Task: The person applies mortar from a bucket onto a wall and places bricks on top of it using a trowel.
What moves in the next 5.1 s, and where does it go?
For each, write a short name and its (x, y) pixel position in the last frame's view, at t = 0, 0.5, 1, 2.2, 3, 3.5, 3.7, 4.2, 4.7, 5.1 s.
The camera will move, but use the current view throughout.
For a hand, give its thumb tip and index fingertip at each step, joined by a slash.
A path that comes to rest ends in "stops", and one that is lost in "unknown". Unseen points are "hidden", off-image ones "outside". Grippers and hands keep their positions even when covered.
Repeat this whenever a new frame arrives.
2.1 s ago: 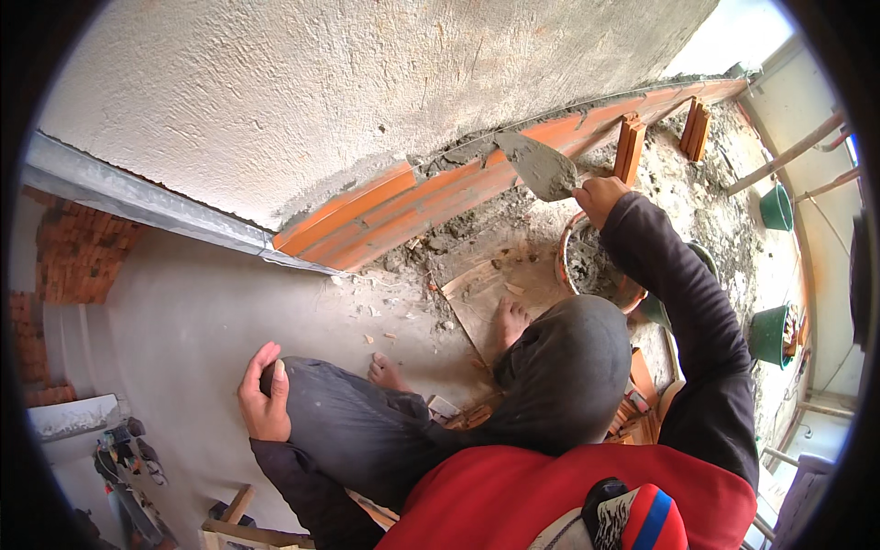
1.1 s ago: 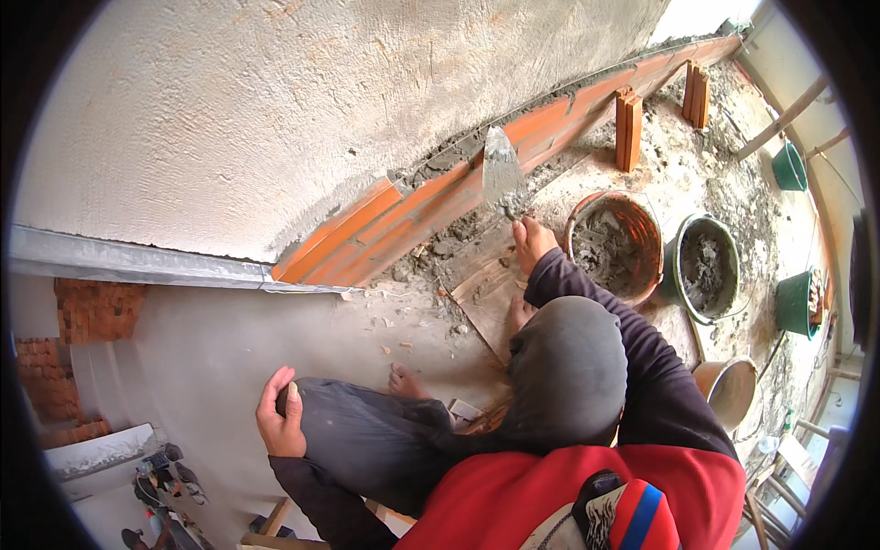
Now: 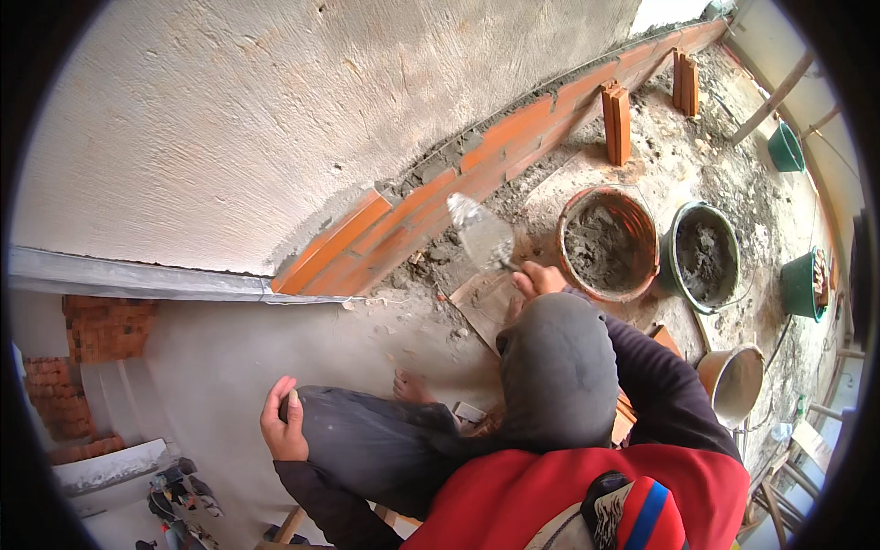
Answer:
metal masonry trowel: (487, 238) (517, 178) (509, 189) (615, 241) (621, 249) (636, 244) (623, 241) (629, 247) (624, 240) (623, 237)
right hand: (514, 274)/(521, 275) (545, 216)/(556, 219) (532, 229)/(540, 233) (648, 267)/(652, 264) (640, 268)/(653, 270) (649, 253)/(662, 257) (638, 262)/(651, 259) (646, 263)/(658, 263) (650, 261)/(661, 260) (649, 257)/(662, 257)

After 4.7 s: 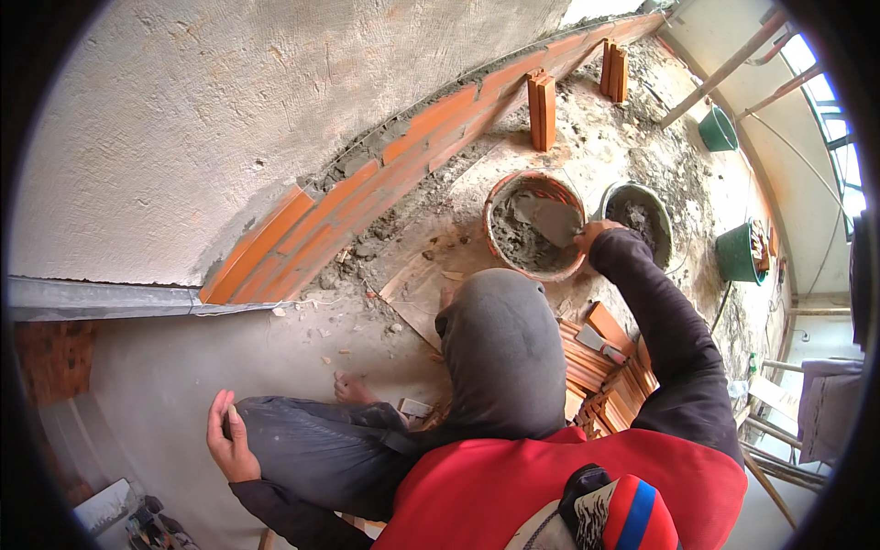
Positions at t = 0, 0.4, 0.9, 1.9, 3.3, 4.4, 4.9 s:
metal masonry trowel: (553, 221) (551, 219) (556, 214) (557, 238) (482, 145) (453, 158) (432, 143)
right hand: (580, 239)/(592, 238) (580, 236)/(593, 235) (580, 238)/(589, 234) (579, 272)/(584, 265) (535, 148)/(535, 144) (472, 204)/(482, 214) (467, 167)/(482, 188)

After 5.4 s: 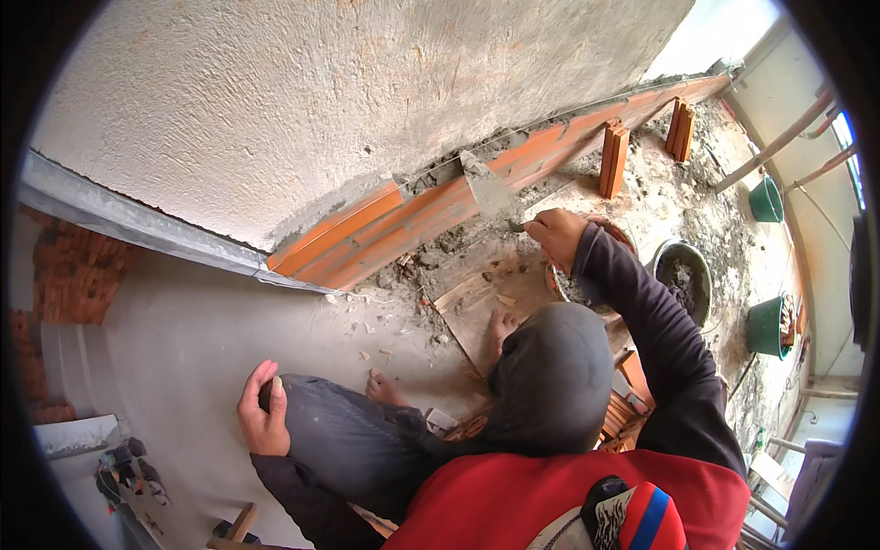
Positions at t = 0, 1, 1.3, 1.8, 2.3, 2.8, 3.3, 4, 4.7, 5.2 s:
metal masonry trowel: (490, 192) (467, 230) (460, 213) (475, 231) (469, 210) (473, 209) (482, 194) (549, 160) (569, 157) (547, 173)
right hand: (527, 227)/(537, 241) (495, 269)/(505, 268) (481, 261)/(487, 266) (499, 270)/(509, 269) (504, 233)/(519, 256) (506, 229)/(523, 230) (520, 203)/(536, 203) (584, 174)/(592, 172) (600, 174)/(610, 175) (571, 204)/(573, 213)

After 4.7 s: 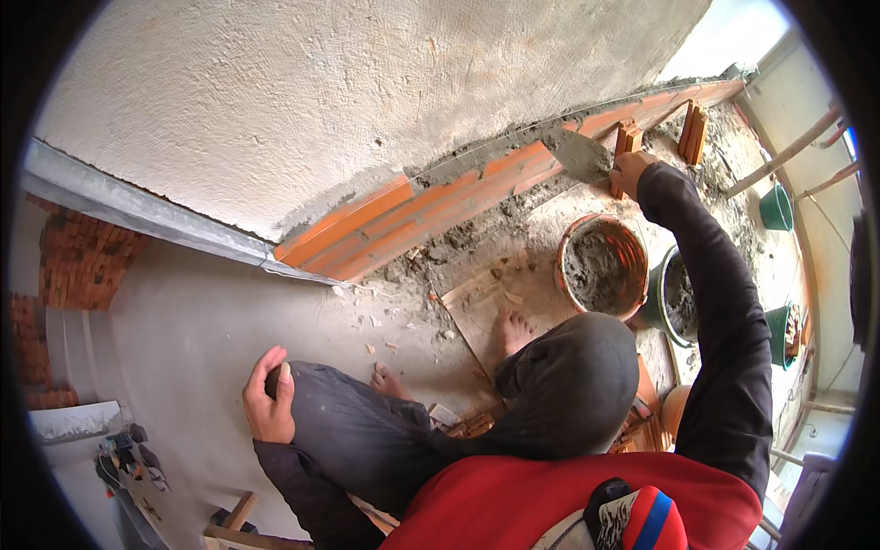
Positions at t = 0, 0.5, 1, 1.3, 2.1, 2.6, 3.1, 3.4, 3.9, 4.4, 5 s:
metal masonry trowel: (582, 157) (559, 172) (542, 195) (535, 169) (502, 183) (444, 220) (458, 212) (497, 204) (454, 206) (440, 213) (472, 219)
right hand: (612, 175)/(622, 177) (582, 204)/(584, 213) (550, 234)/(554, 244) (537, 211)/(535, 222) (506, 234)/(507, 246) (468, 256)/(478, 258) (478, 252)/(489, 252) (493, 247)/(504, 250) (466, 250)/(475, 249) (457, 254)/(469, 253) (473, 261)/(478, 243)

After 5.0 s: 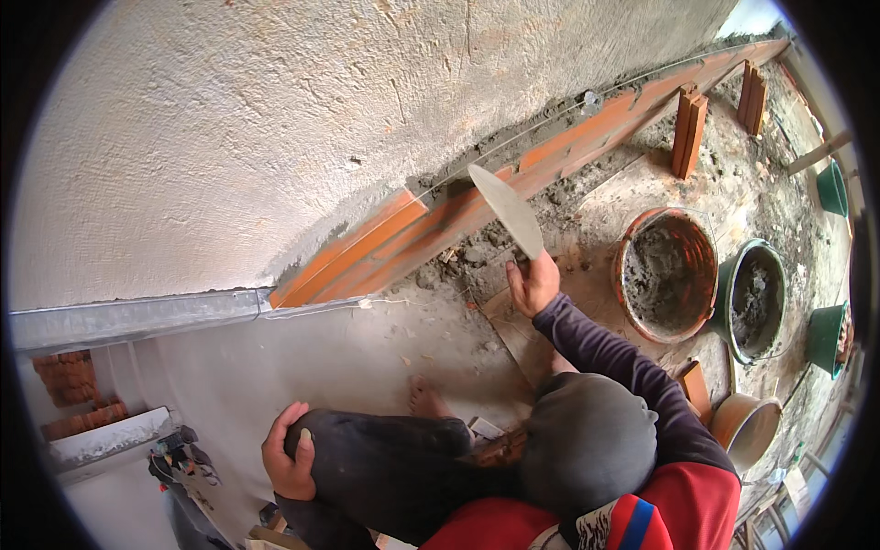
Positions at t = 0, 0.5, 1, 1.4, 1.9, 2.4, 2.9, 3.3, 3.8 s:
metal masonry trowel: (512, 214) (493, 216) (538, 221) (512, 218) (597, 164) (646, 140) (623, 141) (613, 161) (572, 157)
right hand: (515, 266)/(520, 245) (529, 237)/(523, 210) (572, 293)/(576, 285) (575, 259)/(588, 256) (649, 194)/(655, 189) (690, 171)/(696, 175) (664, 190)/(670, 187) (647, 210)/(653, 215) (570, 216)/(574, 218)

